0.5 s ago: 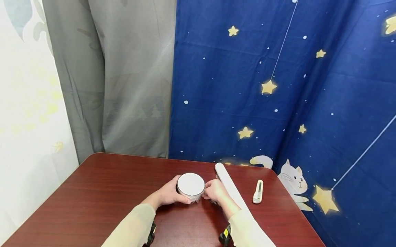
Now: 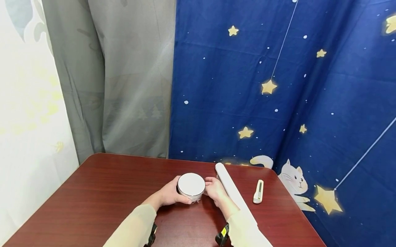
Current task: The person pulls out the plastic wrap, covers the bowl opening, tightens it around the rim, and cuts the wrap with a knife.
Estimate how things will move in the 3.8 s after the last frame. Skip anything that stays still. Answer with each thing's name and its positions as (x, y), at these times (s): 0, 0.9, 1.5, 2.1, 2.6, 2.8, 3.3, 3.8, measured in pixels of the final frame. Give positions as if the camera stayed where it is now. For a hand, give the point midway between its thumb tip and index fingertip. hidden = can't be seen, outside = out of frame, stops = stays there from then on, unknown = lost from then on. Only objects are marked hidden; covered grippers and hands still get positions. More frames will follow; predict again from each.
right hand: (198, 185) (191, 192) (191, 194) (196, 195) (196, 193) stops

